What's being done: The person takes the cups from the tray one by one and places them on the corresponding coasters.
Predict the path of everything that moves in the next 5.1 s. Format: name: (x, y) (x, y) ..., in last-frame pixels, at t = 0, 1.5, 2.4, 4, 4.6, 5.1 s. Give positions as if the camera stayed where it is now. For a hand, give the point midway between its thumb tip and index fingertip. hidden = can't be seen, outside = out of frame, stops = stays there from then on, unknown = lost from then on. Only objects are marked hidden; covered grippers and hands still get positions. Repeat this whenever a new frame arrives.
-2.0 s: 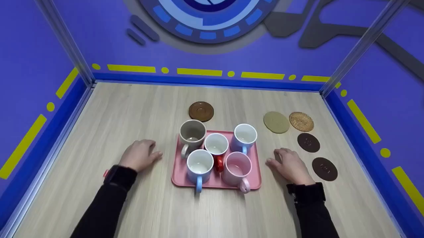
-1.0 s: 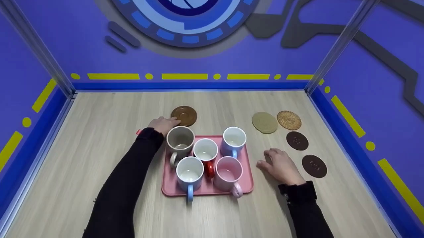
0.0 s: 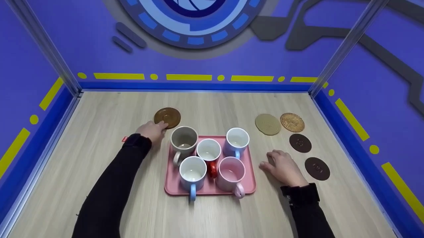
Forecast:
beige round coaster: (268, 124) (246, 119) (215, 123) (197, 119) stops
left hand: (170, 130) (174, 185) (190, 128) (203, 112) (157, 167) (174, 181)
right hand: (267, 161) (251, 130) (253, 132) (264, 150) (290, 129) (281, 128)

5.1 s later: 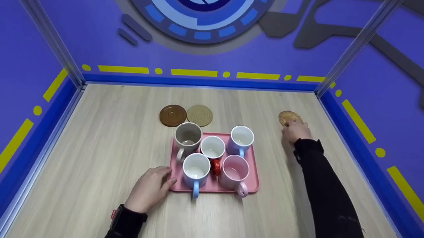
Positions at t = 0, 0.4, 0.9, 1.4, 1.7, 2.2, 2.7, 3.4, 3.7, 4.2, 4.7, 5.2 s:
woven rattan coaster: (290, 120) (243, 115) (229, 118) stops
dark brown coaster: (305, 143) (305, 143) (305, 143) (305, 143) (304, 143) (304, 142) (303, 142) (296, 132) (291, 128) (260, 122) (251, 121) (251, 121)
right hand: (285, 128) (248, 125) (236, 132) (248, 123) (286, 137) (298, 152) (296, 153) (289, 143) (283, 142) (260, 134) (253, 132) (303, 151)

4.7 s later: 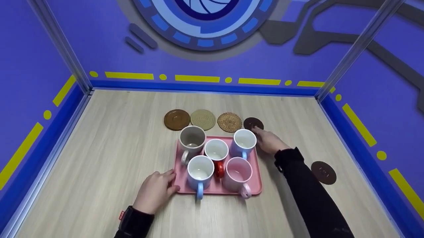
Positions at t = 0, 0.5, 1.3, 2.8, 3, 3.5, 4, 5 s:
dark brown coaster: (323, 173) (323, 173) (322, 171) (275, 128) stops
left hand: (181, 184) (180, 184) (180, 185) (181, 184) (181, 184) (181, 183) (181, 183) (190, 159)
right hand: (255, 135) (304, 154) (317, 178) (275, 149) (275, 149) (276, 148) (260, 166) (260, 169)

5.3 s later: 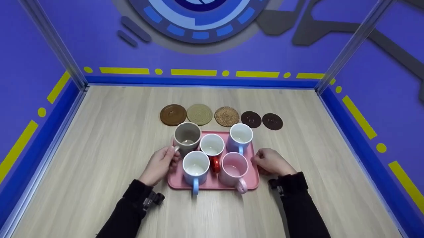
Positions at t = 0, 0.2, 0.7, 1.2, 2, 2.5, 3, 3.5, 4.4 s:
taupe mug: (187, 138) (187, 139) (185, 135) (166, 102) (170, 102) stops
left hand: (180, 154) (177, 154) (173, 145) (163, 117) (168, 116) (170, 119) (173, 120) (170, 138) (203, 193)

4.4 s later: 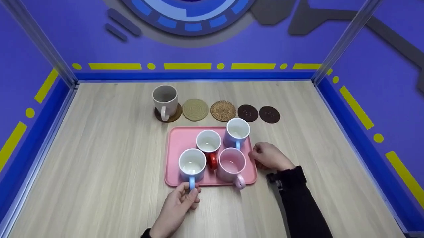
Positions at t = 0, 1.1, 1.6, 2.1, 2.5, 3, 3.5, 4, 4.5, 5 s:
light blue mug: (192, 165) (184, 166) (176, 165) (176, 154) (179, 136) (192, 112) (193, 98) stops
left hand: (200, 190) (181, 185) (175, 184) (173, 173) (175, 154) (188, 125) (190, 110) (191, 111) stops

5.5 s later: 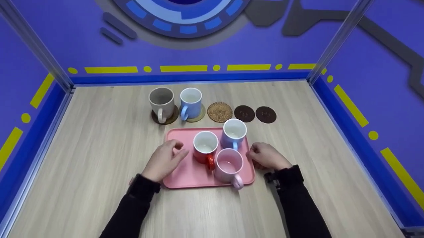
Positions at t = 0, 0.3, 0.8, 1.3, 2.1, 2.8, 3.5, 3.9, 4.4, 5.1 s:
light blue mug: (234, 134) (234, 134) (234, 134) (234, 134) (234, 134) (233, 135) (232, 136) (232, 137) (232, 136) (225, 105)
left hand: (187, 149) (171, 160) (169, 176) stops
right hand: (253, 158) (253, 157) (253, 158) (247, 149) (237, 155) (243, 153) (245, 154) (245, 154) (246, 151) (236, 120)

